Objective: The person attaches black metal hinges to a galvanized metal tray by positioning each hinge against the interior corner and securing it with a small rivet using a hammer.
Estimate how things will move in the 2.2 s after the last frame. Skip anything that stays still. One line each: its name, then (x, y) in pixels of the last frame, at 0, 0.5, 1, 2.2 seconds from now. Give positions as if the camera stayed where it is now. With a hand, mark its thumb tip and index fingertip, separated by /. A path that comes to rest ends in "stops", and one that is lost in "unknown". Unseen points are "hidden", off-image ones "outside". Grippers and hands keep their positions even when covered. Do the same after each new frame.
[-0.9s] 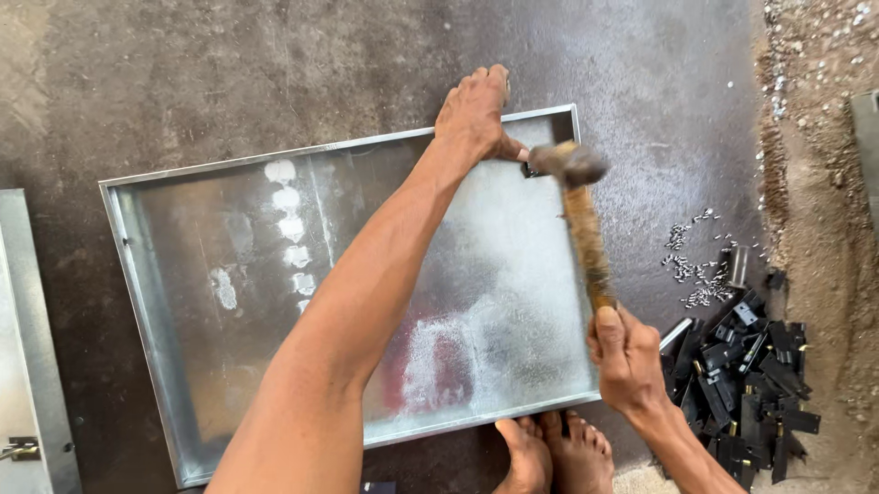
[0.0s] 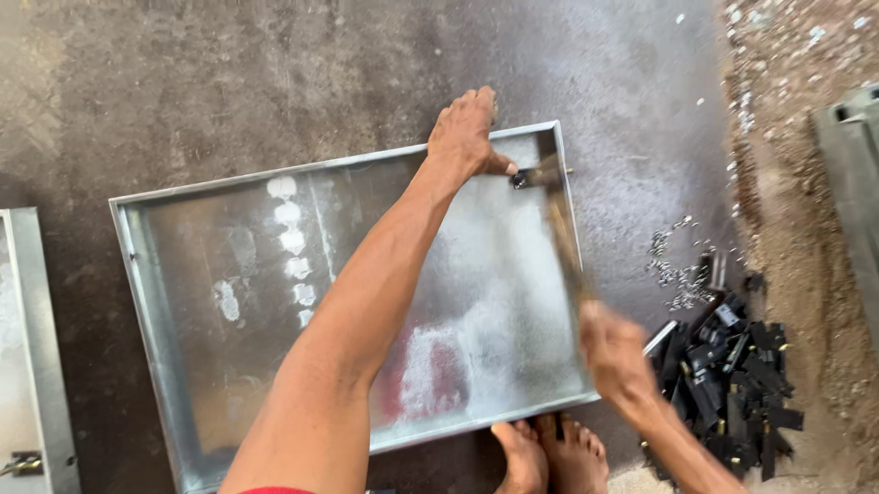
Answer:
wooden-handled hammer: (563, 233) (567, 304) (708, 232) (633, 216)
left hand: (513, 176)/(488, 120) (505, 178)/(489, 120) (504, 171)/(474, 122) (516, 205)/(488, 178)
right hand: (617, 309)/(602, 343) (598, 366)/(591, 384) (660, 328)/(631, 338) (646, 279)/(655, 297)

